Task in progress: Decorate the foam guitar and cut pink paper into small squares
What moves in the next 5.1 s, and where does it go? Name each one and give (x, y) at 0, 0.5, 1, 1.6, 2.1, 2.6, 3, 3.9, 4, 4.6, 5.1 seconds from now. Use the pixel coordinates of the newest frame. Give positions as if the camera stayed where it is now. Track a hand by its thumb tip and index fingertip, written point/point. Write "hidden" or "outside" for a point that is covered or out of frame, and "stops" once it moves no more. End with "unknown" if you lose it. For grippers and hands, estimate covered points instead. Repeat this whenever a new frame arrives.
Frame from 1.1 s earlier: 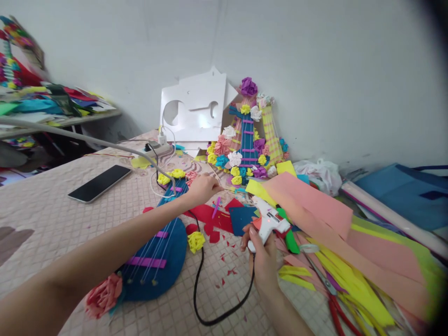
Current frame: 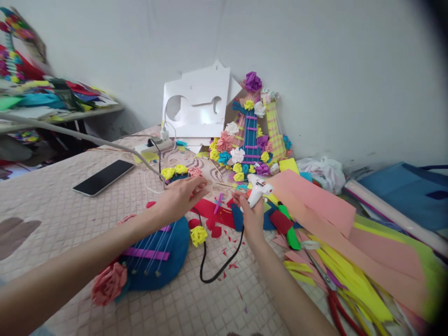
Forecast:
white hot glue gun: (257, 189) (255, 192) (255, 194) (222, 202) (169, 202) (159, 203) (158, 204) (169, 201) (171, 201) (178, 203) (187, 203)
small red foam cutout: (194, 223) (190, 219) (186, 214) (142, 205) (142, 206) (139, 208) (139, 208) (142, 206) stops
left hand: (205, 192)/(206, 189) (194, 223)/(195, 221) (188, 217)/(188, 213) (139, 204)/(141, 203) (140, 206)/(142, 205) (142, 207)/(142, 205) (143, 206)/(144, 204) (144, 209)/(142, 204) (144, 210)/(142, 205) (145, 216)/(143, 209) (146, 212)/(144, 208)
right hand: (242, 196)/(248, 193) (241, 202)/(246, 199) (242, 204)/(245, 201) (216, 222)/(215, 220) (167, 218)/(167, 216) (157, 218)/(161, 216) (157, 218)/(162, 217) (167, 217)/(168, 216) (168, 218)/(169, 217) (174, 219)/(174, 216) (182, 219)/(184, 220)

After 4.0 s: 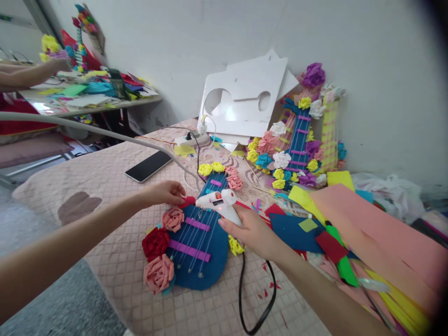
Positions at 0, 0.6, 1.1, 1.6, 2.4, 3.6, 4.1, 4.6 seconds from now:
white hot glue gun: (222, 203) (230, 207) (240, 208) (262, 213) (301, 228) (289, 244) stops
yellow paper flower: (235, 245) (235, 245) (235, 245) (235, 245) (245, 244) (236, 214) stops
small red foam cutout: (189, 201) (191, 201) (191, 200) (192, 201) (201, 203) stops
left hand: (188, 204)/(184, 197) (189, 210)/(184, 202) (190, 206)/(185, 201) (188, 202)/(182, 197) (244, 253)/(247, 243) (235, 209)/(238, 207) stops
right hand: (221, 221)/(218, 218) (229, 225)/(224, 219) (237, 225)/(234, 226) (260, 230)/(260, 238) (292, 242)/(293, 260) (282, 260)/(284, 282) (281, 262)/(280, 280) (281, 263)/(281, 282)

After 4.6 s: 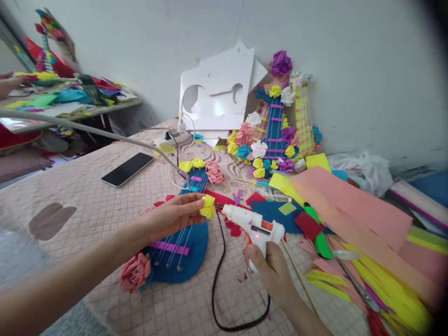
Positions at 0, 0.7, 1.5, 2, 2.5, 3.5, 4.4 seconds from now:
white hot glue gun: (258, 228) (257, 226) (260, 224) (261, 224) (260, 223) (260, 223) (197, 200)
yellow paper flower: (208, 207) (174, 191) (168, 201) stops
left hand: (205, 202)/(210, 200) (174, 197)/(178, 188) (165, 208)/(178, 199) (168, 204)/(173, 199) (168, 205)/(172, 199) (165, 203)/(168, 197) (169, 206)/(172, 200)
right hand: (248, 245)/(251, 264) (248, 243)/(252, 263) (252, 239)/(254, 261) (252, 238)/(253, 260) (253, 237)/(254, 256) (253, 237)/(253, 255) (195, 215)/(199, 215)

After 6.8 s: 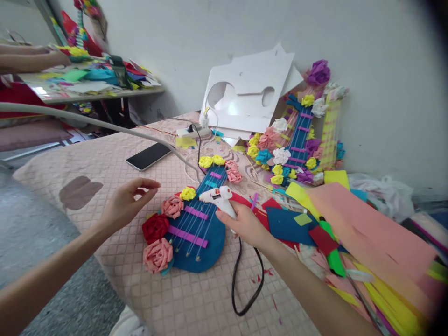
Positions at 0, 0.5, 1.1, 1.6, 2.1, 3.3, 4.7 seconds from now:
white hot glue gun: (221, 199) (293, 208) (235, 201) (235, 198) (265, 205) (240, 209) (267, 176)
left hand: (158, 191)/(157, 187) (154, 196)/(154, 192) (154, 198)/(154, 195) (155, 199)/(154, 196) (154, 199)/(154, 196) (153, 203)/(152, 200) (155, 204)/(153, 199)
right hand: (218, 213)/(219, 213) (291, 222)/(287, 235) (232, 216)/(230, 213) (231, 211)/(231, 215) (266, 217)/(257, 224) (238, 219)/(236, 225) (261, 184)/(261, 184)

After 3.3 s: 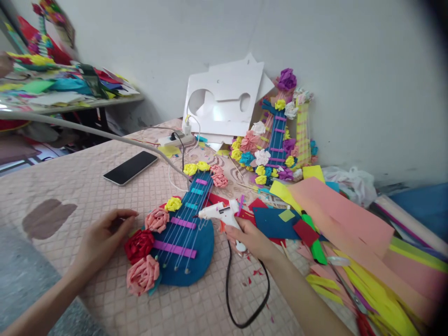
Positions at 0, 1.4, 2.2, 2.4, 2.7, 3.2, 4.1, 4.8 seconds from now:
white hot glue gun: (225, 215) (250, 179) (244, 181) stops
blue foam guitar with roses: (179, 236) (179, 236) (179, 236) (179, 236) (170, 225) (166, 222) (160, 209) (158, 207)
left hand: (135, 220)/(134, 216) (137, 220)/(136, 215) (139, 219)/(138, 212) (145, 221)/(145, 208) (149, 206)/(148, 195) (141, 217)/(140, 202) (191, 225)/(206, 210) (198, 209)/(207, 200)
right hand: (223, 226)/(223, 231) (245, 187)/(246, 186) (260, 195)/(256, 190) (208, 265)/(211, 231) (188, 266)/(196, 226) (223, 287)/(214, 269) (269, 286)/(259, 285) (283, 291)/(272, 289)

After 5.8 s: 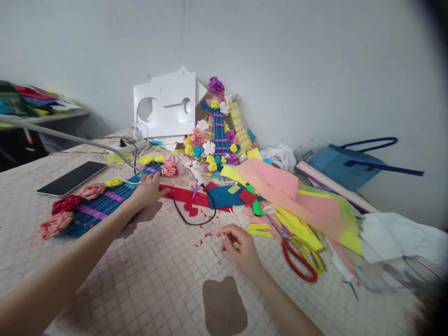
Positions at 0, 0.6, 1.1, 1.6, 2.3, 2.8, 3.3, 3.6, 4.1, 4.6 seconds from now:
pink paper sheet: (274, 184) (274, 184) (274, 184) (274, 184) (274, 184) (274, 184) (274, 184) (274, 184) (274, 184) (284, 180)
left hand: (168, 188)/(159, 174) (216, 230)/(217, 230) (217, 248)/(221, 252) (216, 248)/(222, 251) (225, 253)/(219, 250) (221, 250)/(209, 265) (220, 240)/(212, 250) (215, 238)/(203, 249) (219, 257)/(207, 262) (220, 260)/(216, 262)
right hand: (224, 237)/(218, 238) (264, 224)/(265, 221) (252, 241)/(248, 241) (247, 239)/(243, 230) (223, 240)/(230, 255) (214, 248)/(217, 269) (216, 244)/(218, 263) (223, 241)/(227, 257) (291, 183)/(294, 178) (301, 172)/(302, 175)

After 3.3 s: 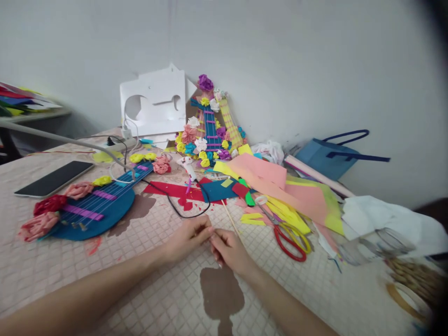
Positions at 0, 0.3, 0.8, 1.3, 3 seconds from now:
pink paper sheet: (265, 177) (265, 177) (265, 177) (272, 172) (187, 269)
left hand: (215, 227)/(207, 238) (210, 226)/(199, 238) (215, 244)/(203, 250) (215, 247)/(211, 250) (152, 216)/(143, 220)
right hand: (211, 232)/(213, 250) (218, 228)/(222, 243) (279, 173)/(282, 169) (288, 162)/(289, 165) (279, 262)/(278, 261)

